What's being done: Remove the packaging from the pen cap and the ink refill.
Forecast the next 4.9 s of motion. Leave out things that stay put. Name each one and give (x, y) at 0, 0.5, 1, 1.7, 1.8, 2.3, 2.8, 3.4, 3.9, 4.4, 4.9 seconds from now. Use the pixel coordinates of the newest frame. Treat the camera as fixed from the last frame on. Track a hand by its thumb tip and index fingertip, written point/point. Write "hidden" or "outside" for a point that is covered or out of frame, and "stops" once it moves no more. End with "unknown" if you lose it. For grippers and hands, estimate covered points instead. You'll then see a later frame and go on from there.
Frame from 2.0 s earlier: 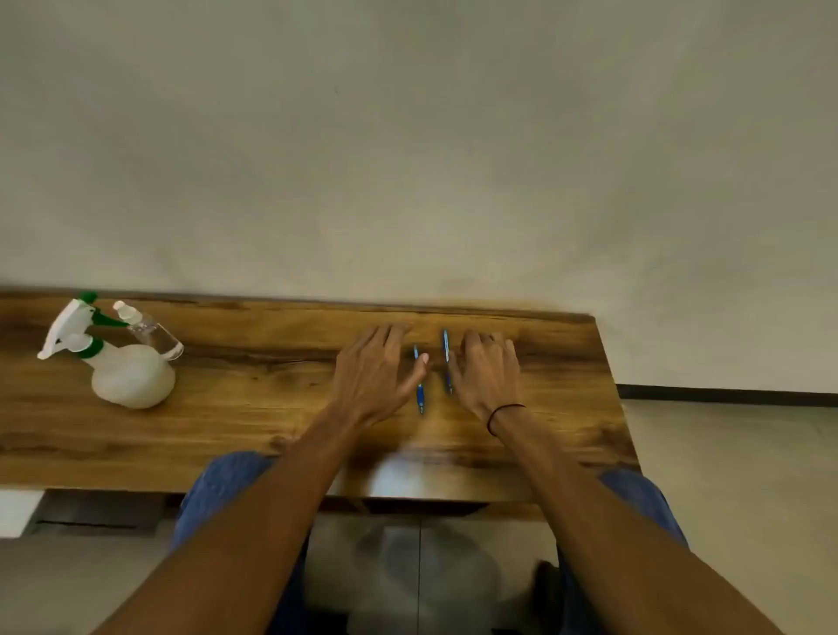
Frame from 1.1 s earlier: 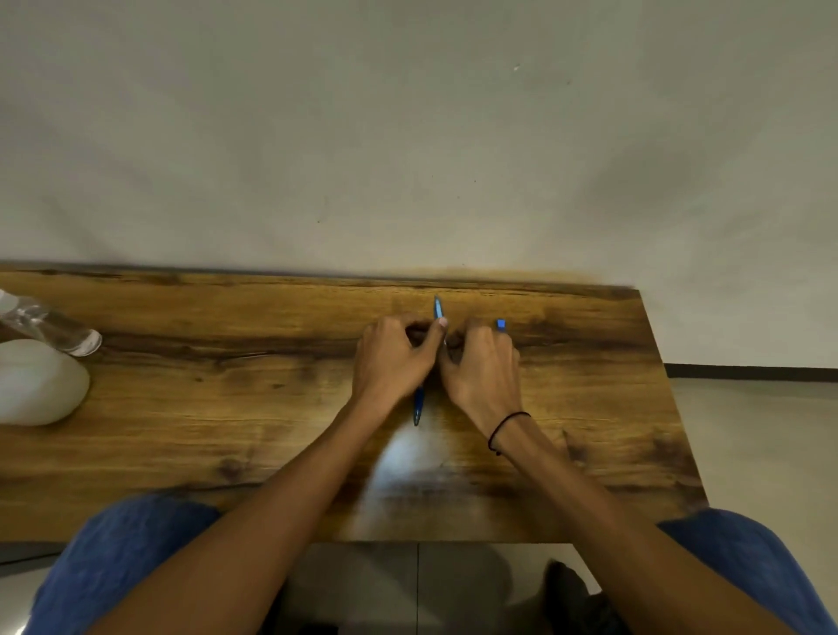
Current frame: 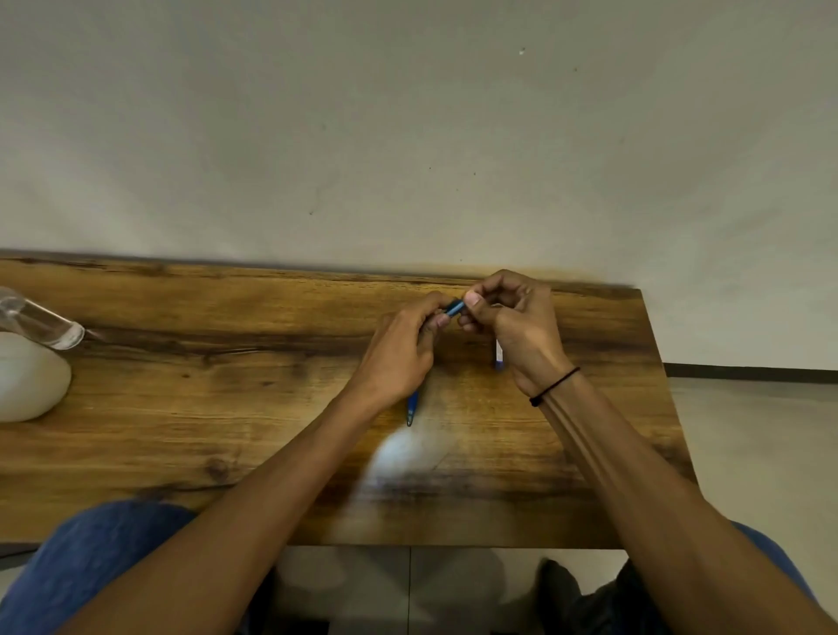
blue mechanical pencil: (437, 319) (416, 317) (414, 320) (421, 328) (426, 328) (447, 359) (455, 381) stops
pencil lead refill case: (499, 348) (499, 348) (499, 348) (499, 348) (499, 348) (499, 348) (504, 345) (490, 317) (473, 316) (461, 318) (447, 312)
blue refill case cap: hidden hidden hidden hidden hidden hidden (502, 323) (483, 297) (472, 300) (480, 321) (487, 343)
clear pencil end cap: (466, 301) hidden hidden hidden hidden (460, 334) stops
left hand: (441, 315)/(459, 305) (424, 311)/(435, 299) (424, 313)/(433, 297) (429, 322)/(439, 301) (435, 322)/(439, 307) (448, 330)/(440, 325) (458, 352)/(450, 353) (471, 307)/(465, 312) (461, 307)/(469, 303) (454, 306)/(463, 298) (447, 296)/(454, 288)
right hand: (467, 300)/(470, 301) (467, 319)/(464, 314) (470, 319)/(471, 296) (480, 297)/(481, 303) (473, 323)/(479, 331) (475, 326)/(484, 330) (495, 336)/(507, 341) (477, 320)/(494, 333) (477, 296)/(476, 292) (498, 307)/(500, 315) (487, 302)/(484, 302)

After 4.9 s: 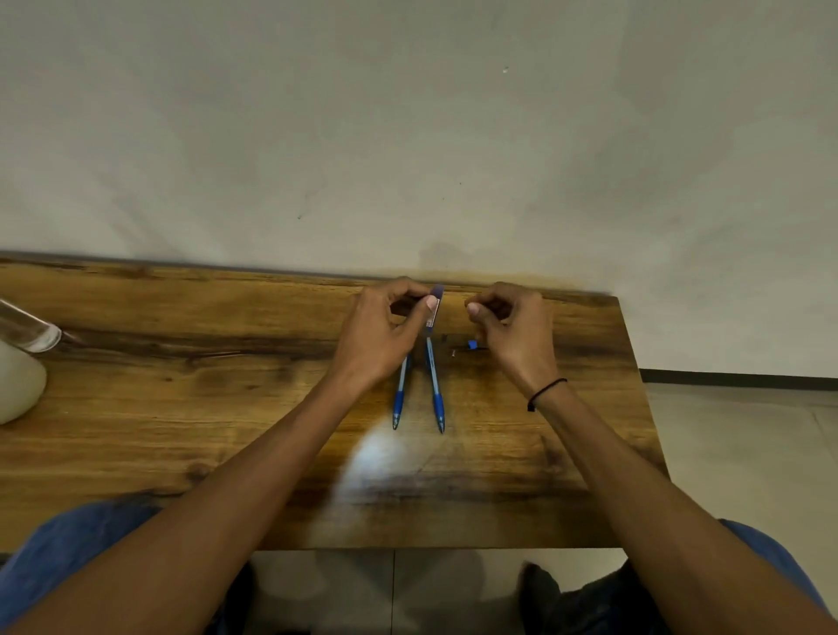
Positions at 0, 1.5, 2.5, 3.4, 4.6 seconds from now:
pencil lead refill case: (433, 312) (426, 302) (461, 262) (477, 257) (387, 280)
thin pencil lead: hidden (402, 309) (433, 257) (416, 232) (395, 226)
left hand: (433, 299)/(440, 292) (312, 244)/(419, 242) (420, 256)/(421, 250) (381, 227)/(386, 230) (367, 239)/(371, 244)
right hand: (471, 305)/(469, 305) (446, 292)/(420, 287) (479, 259)/(464, 251) (488, 260)/(474, 247) (430, 294)/(424, 280)

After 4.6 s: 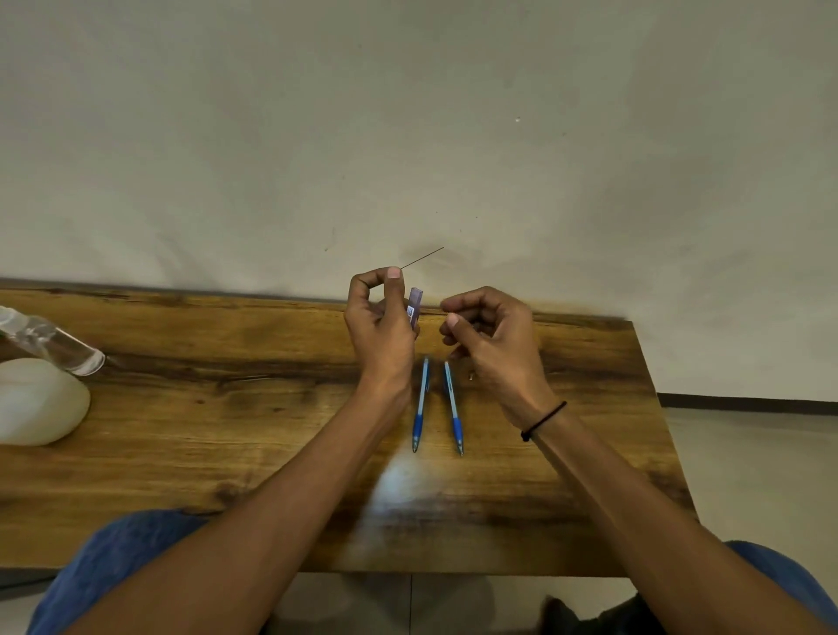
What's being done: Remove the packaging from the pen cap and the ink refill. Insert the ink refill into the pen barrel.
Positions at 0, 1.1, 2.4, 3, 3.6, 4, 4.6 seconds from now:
pencil lead refill case: (412, 308) (421, 317) (442, 339) (437, 333) (494, 383) stops
blue refill case cap: hidden hidden (456, 329) (450, 323) (499, 359) (493, 364) (493, 364)
thin pencil lead: (420, 258) (434, 268) (450, 283) (438, 278) (430, 280) (454, 309) (465, 336)
left hand: (394, 271)/(398, 275) (404, 277)/(406, 282) (424, 286)/(419, 290) (412, 283)/(409, 290) (403, 284)/(404, 289) (439, 303)/(439, 306) (463, 330)/(459, 332)
right hand: (453, 320)/(447, 308) (471, 329)/(474, 318) (461, 336)/(459, 325) (451, 328)/(461, 317) (502, 357)/(505, 353) (507, 330)/(509, 327) (473, 346)/(471, 344)

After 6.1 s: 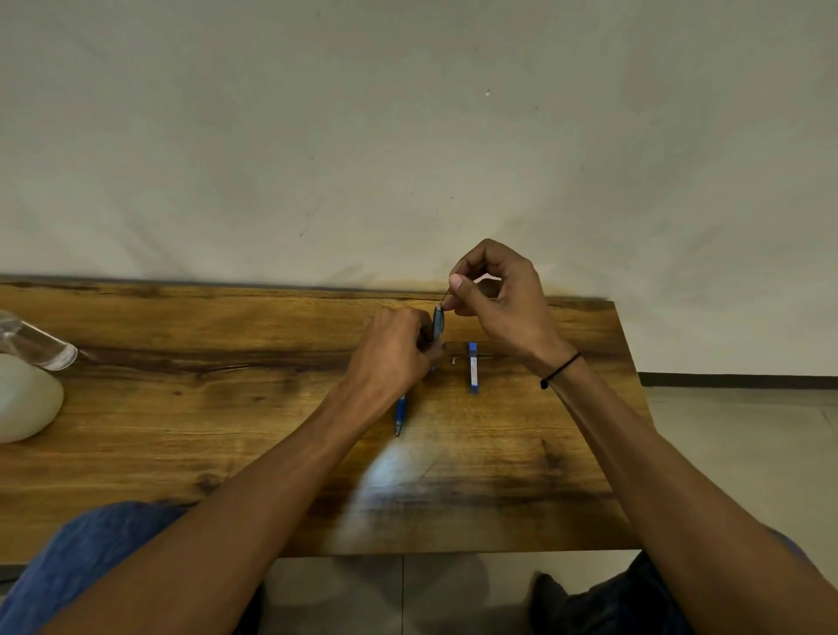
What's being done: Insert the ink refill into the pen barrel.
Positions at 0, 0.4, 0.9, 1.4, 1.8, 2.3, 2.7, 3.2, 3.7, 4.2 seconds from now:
small pencil eraser plug: (453, 360) (453, 360) (453, 360) (453, 360) (453, 360) (453, 360) (453, 360) (449, 331) (443, 296) (441, 304)
right hand: (453, 275)/(458, 278) (451, 280)/(455, 281) (448, 279)/(453, 280) (446, 276)/(450, 278) (443, 282)/(447, 283) (440, 284)/(444, 282) (459, 336)/(459, 333) (449, 351)/(454, 347) (451, 289)/(450, 289) (450, 295)/(448, 297)

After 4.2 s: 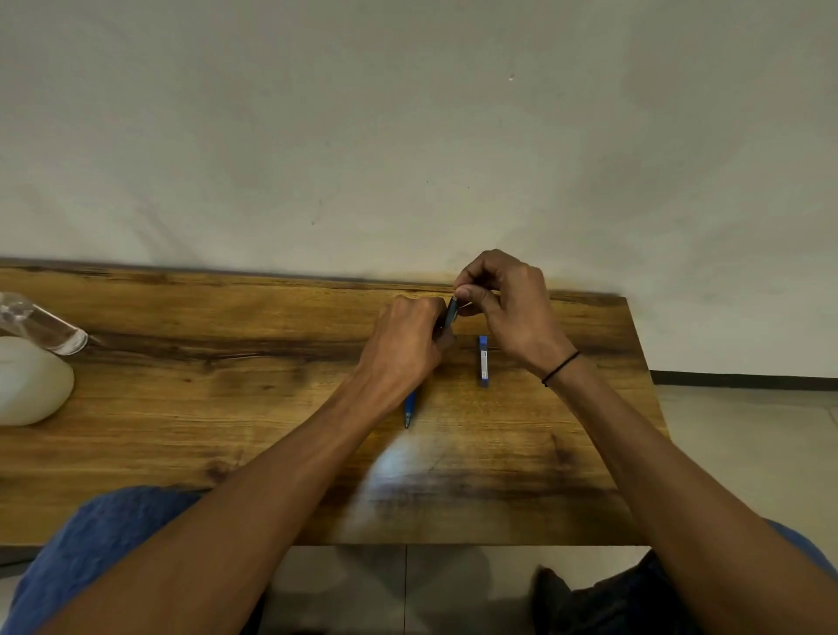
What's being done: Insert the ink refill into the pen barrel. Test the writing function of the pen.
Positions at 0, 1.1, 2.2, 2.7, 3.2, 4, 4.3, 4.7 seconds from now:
blue mechanical pencil: (445, 327) (449, 328) (446, 326) (445, 326) (445, 327) (488, 205) (540, 182) (597, 165)
clear pencil end cap: hidden hidden (460, 281) (455, 296) (453, 302) (500, 126) (548, 92) (672, 5)
left hand: (449, 324)/(444, 323) (452, 325)/(449, 319) (450, 327)/(448, 318) (448, 326)/(447, 315) (446, 321)/(448, 311) (407, 253)/(411, 240) (404, 234)/(410, 225) (417, 215)/(425, 205)
right hand: (465, 286)/(463, 288) (479, 281)/(470, 272) (474, 275)/(465, 277) (458, 290)/(451, 292) (453, 294)/(453, 293) (491, 171)/(469, 171) (574, 52)/(553, 168) outside/(644, 124)

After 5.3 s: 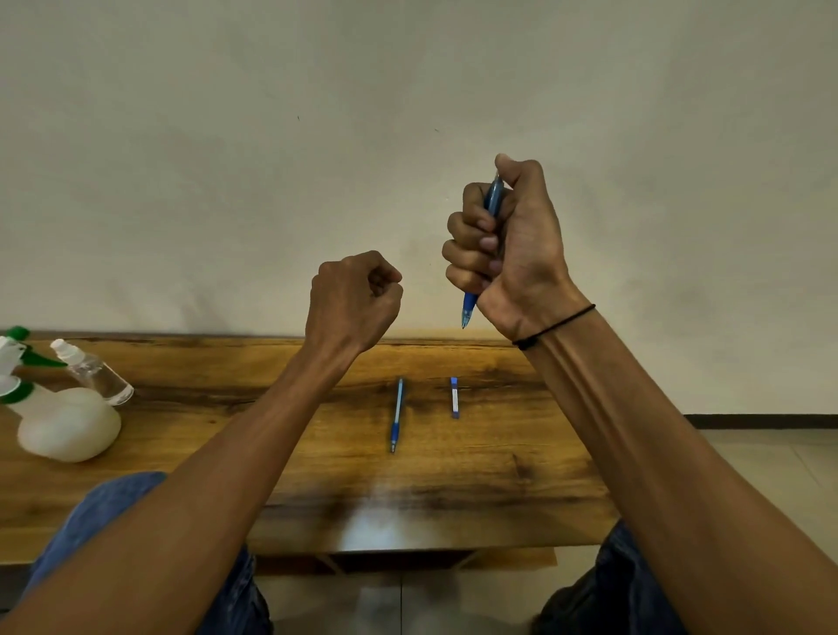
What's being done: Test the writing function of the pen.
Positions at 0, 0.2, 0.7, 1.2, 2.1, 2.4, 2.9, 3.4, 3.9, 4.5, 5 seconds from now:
blue mechanical pencil: (482, 250) (484, 248) (487, 249) (490, 256) (498, 265) (496, 268) (500, 269) (502, 269) (498, 273) (470, 304) (434, 329)
clear pencil end cap: (499, 178) (503, 174) (508, 175) (513, 186) hidden hidden hidden hidden hidden (491, 268) (441, 293)
left hand: (389, 278)/(395, 273) (392, 279)/(396, 272) (390, 284)/(394, 277) (393, 293)/(397, 287) (400, 305)/(402, 296) (402, 307)/(403, 298) (401, 308)/(402, 300) (409, 310)/(406, 302) (407, 313)/(406, 305) (411, 313)/(416, 319) (436, 338)/(430, 346)
right hand: (497, 168)/(496, 228) (500, 163)/(499, 223) (507, 165)/(503, 225) (512, 177)/(509, 229) (522, 201)/(517, 239) (518, 204)/(515, 242) (529, 220)/(520, 244) (527, 223)/(518, 245) (525, 227)/(509, 244) (481, 273)/(461, 276) (429, 317)/(435, 320)

